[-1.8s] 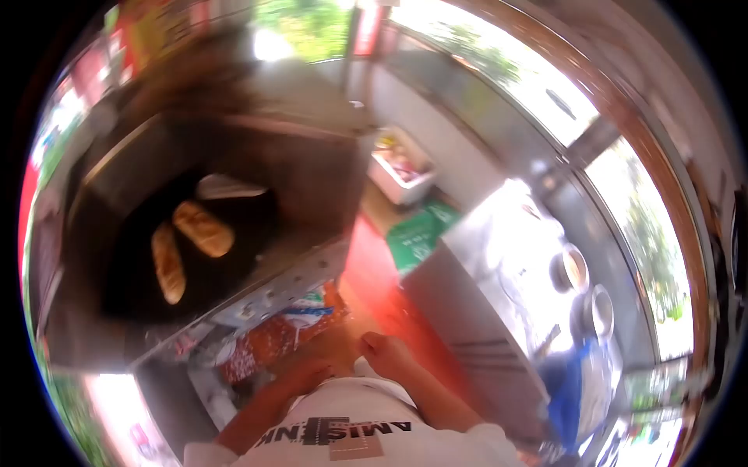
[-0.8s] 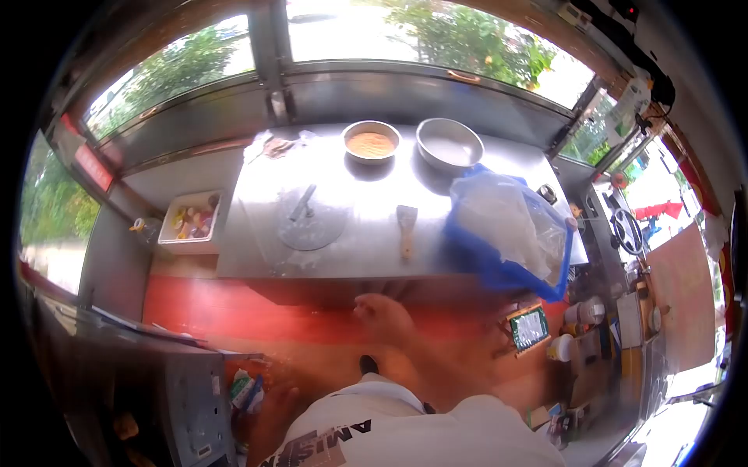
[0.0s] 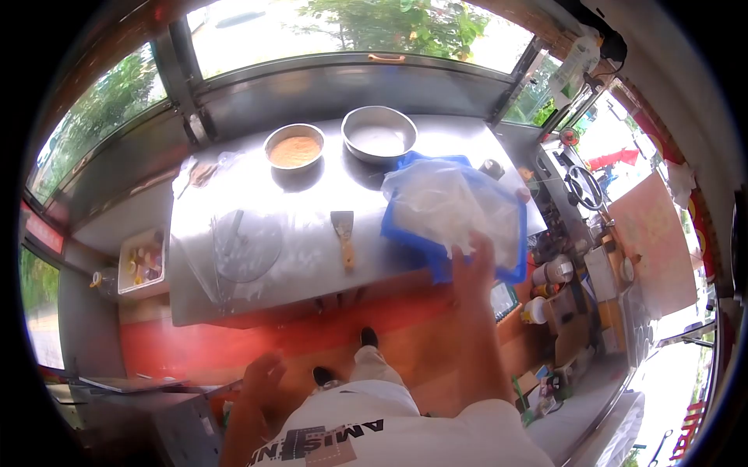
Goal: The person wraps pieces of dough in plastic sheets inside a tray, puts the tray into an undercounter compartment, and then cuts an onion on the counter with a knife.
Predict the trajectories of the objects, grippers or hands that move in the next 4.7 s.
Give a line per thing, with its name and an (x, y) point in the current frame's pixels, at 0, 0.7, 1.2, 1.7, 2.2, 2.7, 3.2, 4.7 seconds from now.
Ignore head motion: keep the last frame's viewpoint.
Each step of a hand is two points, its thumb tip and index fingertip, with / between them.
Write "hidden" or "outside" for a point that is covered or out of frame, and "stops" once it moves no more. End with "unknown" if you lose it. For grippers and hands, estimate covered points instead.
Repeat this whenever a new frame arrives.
translucent plastic sheet: hidden hidden hidden (441, 198) (447, 187) (420, 146) (493, 198) (497, 213)
translucent plastic sheet: (450, 208) (483, 192) (495, 199) (503, 193) (499, 199) (501, 193) (512, 171) (529, 178)
left hand: (277, 365)/(275, 359) (381, 249)/(374, 239) (426, 219)/(422, 201) (434, 221)/(428, 220) (425, 189)/(423, 189) (390, 138)/(390, 136) (469, 206)/(469, 204) (466, 211)/(455, 196)
right hand: (457, 249)/(470, 231) (529, 185)/(530, 179) (505, 219)/(506, 214) (513, 211)/(517, 207) (511, 213)/(515, 209) (514, 206)/(517, 202) (491, 236)/(494, 230) (519, 227)/(516, 227)

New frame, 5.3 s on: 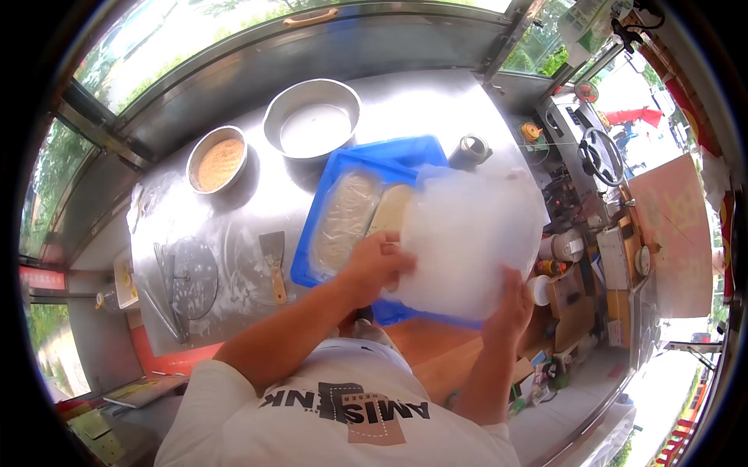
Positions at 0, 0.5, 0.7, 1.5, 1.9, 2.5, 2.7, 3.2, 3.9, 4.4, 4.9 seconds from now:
translucent plastic sheet: (467, 243) (389, 216) (342, 215) (290, 229) (288, 228) (288, 226) (311, 220) (338, 206) (337, 191) stops
translucent plastic sheet: (495, 215) (478, 235) stops
flat oval dough with dark speckles: (393, 210) (390, 217) (389, 220) (385, 232) (386, 220) (398, 229) (390, 232) (362, 221) (358, 212) (353, 222) (357, 217)
flat oval dough piece: hidden hidden hidden hidden hidden (413, 231) (413, 230) (379, 223) (392, 223) (374, 237) (380, 232)
left hand: (416, 259)/(409, 240) (345, 240)/(354, 222) (307, 241)/(324, 230) (255, 227)/(281, 215) (249, 223)/(275, 211) (269, 228)/(286, 215) (296, 222)/(311, 213) (368, 235)/(369, 214) (360, 216)/(368, 203) (367, 235)/(363, 210) (371, 233)/(369, 204)
right hand: (517, 269)/(501, 264) (381, 279)/(381, 249) (339, 296)/(339, 256) (388, 241)/(408, 233) (360, 240)/(417, 211) (410, 242)/(419, 221) (414, 244)/(408, 221) (372, 242)/(373, 210) (391, 244)/(398, 211) (371, 262)/(381, 230) (376, 255)/(387, 222)

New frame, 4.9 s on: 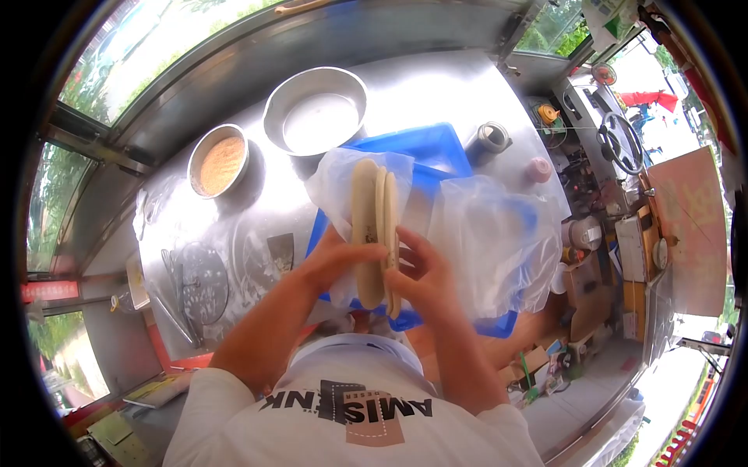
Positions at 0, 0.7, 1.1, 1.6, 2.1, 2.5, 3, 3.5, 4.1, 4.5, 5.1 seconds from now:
translucent plastic sheet: (339, 201) (347, 199) (340, 201) (349, 182) (351, 186) (328, 191) (320, 196) (402, 206) (389, 231) (385, 237) (342, 243)
flat oval dough with dark speckles: (366, 233) (380, 240) (380, 239) (379, 223) (381, 229) (371, 221) (376, 238) (363, 254) (339, 248) (340, 250) (351, 256)
flat oval dough piece: (393, 245) (399, 248) (412, 244) (451, 230) (427, 242) (440, 249) hidden hidden hidden hidden (399, 247)
left hand: (382, 251)/(380, 212) (377, 254)/(382, 222) (374, 248)/(381, 224) (362, 213)/(365, 200) (376, 223)/(374, 207) (354, 228)/(356, 210) (346, 245)/(354, 211) (336, 248)/(366, 240) (326, 244)/(355, 229) (325, 248)/(343, 223) (342, 249)/(357, 231)
right hand: (388, 273)/(399, 231) (401, 274)/(402, 236) (418, 266)/(417, 230) (456, 258)/(454, 214) (437, 258)/(429, 224) (444, 266)/(443, 231) (405, 249)/(420, 226) (383, 250)/(389, 245) (418, 243)/(418, 234) (403, 231)/(405, 209) (347, 245)/(350, 209)

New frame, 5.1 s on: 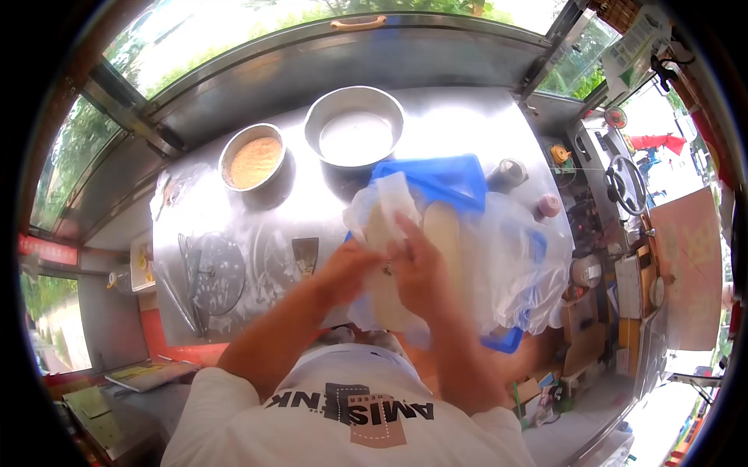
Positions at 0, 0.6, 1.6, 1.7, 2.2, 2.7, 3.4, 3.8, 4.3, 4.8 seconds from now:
translucent plastic sheet: (383, 245) (376, 248) (382, 258) (383, 258) (384, 246) (382, 214) (371, 214) (309, 204) (279, 204) (274, 206)
translucent plastic sheet: (520, 263) (520, 263) (519, 259) (515, 262) (463, 263) (444, 256) (395, 300) (362, 264) (343, 245) (345, 248)
translucent plastic sheet: hidden hidden hidden hidden hidden hidden (490, 236) (505, 240) (522, 232) (452, 264)
flat oval dough with dark speckles: (386, 259) (382, 252) (387, 263) (388, 263) (389, 258) (389, 248) (381, 243) (328, 233) (306, 233) (306, 236)
left hand: (380, 252)/(392, 238) (363, 239)/(375, 237) (372, 252)/(383, 247) (374, 252)/(384, 247) (378, 246)/(396, 245) (374, 239)/(393, 243) (362, 262)/(363, 252) (303, 228)/(313, 227) (279, 220)/(304, 216) (282, 231)/(297, 226)
right hand: (393, 244)/(397, 215) (408, 267)/(417, 249) (519, 288)/(518, 288) (540, 287)/(539, 286) (412, 304)/(416, 300) (383, 308)/(384, 305) (512, 248)/(514, 246) (520, 262)/(521, 260) (556, 264)/(558, 253) (466, 266)/(479, 245)

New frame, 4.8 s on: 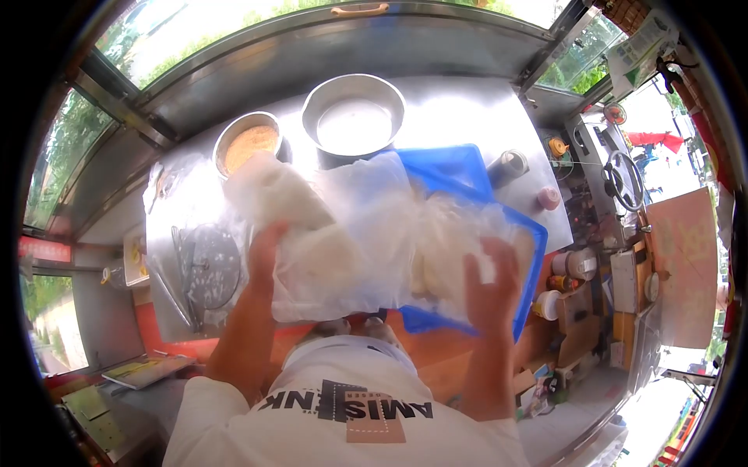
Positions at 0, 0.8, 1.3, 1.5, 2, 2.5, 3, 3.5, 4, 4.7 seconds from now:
translucent plastic sheet: (271, 196) (325, 239) (320, 243) (280, 238) (283, 236) (295, 238) (325, 253) hidden hidden (280, 215)
translucent plastic sheet: (345, 239) (397, 238) (395, 245) (366, 217) (358, 219) (355, 214) (370, 225) (329, 214) (335, 249) (333, 242)
translucent plastic sheet: (467, 251) (467, 251) (467, 251) (472, 257) (481, 256) (487, 263) stops
flat oval dough with dark speckles: (304, 228) (334, 248) (329, 248) (291, 241) (295, 240) (308, 245) (329, 252) (319, 247) (307, 243) (310, 239)
left hand: (280, 223)/(295, 217) (319, 248)/(334, 245) (315, 245)/(326, 237) (273, 235)/(285, 227) (267, 228)/(281, 220) (284, 225)/(299, 220) (296, 234)/(309, 232) (292, 236)/(316, 223) (271, 243)/(297, 231) (285, 236)/(297, 223)
right hand: (471, 260)/(484, 238) (435, 198)/(443, 190) (439, 202)/(442, 195) (439, 226)/(442, 220) (467, 252)/(484, 236) (335, 306)/(339, 270) (420, 236)/(406, 235) (451, 226)/(422, 211) (429, 244)/(418, 237) (433, 253)/(460, 226)

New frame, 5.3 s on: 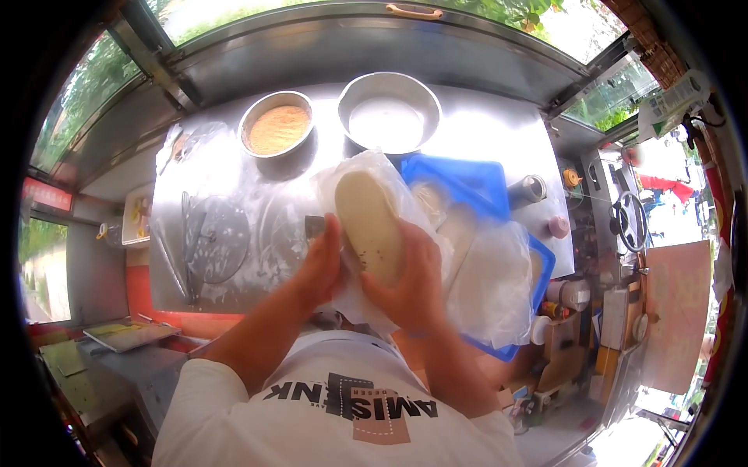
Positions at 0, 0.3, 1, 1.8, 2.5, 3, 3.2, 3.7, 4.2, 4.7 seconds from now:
translucent plastic sheet: (403, 216) (393, 223) (403, 246) (395, 245) (371, 241) (406, 236) (413, 230) (421, 230) (426, 221) (426, 221)
translucent plastic sheet: (493, 280) (493, 280) (493, 280) (493, 280) (493, 280) (493, 280) (493, 280) (493, 280) (504, 282) (447, 269)
flat oval dough piece: (370, 231) (358, 241) (357, 248) (394, 248) (373, 244) (408, 237) (414, 232) (423, 230) (427, 225) hidden
left hand: (350, 225)/(369, 220) (349, 242)/(355, 230) (345, 240)/(352, 229) (373, 230)/(398, 231) (348, 211)/(367, 214) (405, 219)/(408, 209) (413, 214)/(413, 201) (415, 219)/(430, 188) (467, 287)/(470, 272) (439, 258)/(444, 251)
right hand: (374, 274)/(402, 221) (391, 260)/(423, 221) (444, 251)/(439, 246) (373, 307)/(375, 276) (451, 276)/(467, 264) (444, 273)/(463, 259) (447, 273)/(463, 260) (424, 283)/(426, 269) (513, 298)/(523, 289) (468, 296)/(498, 273)

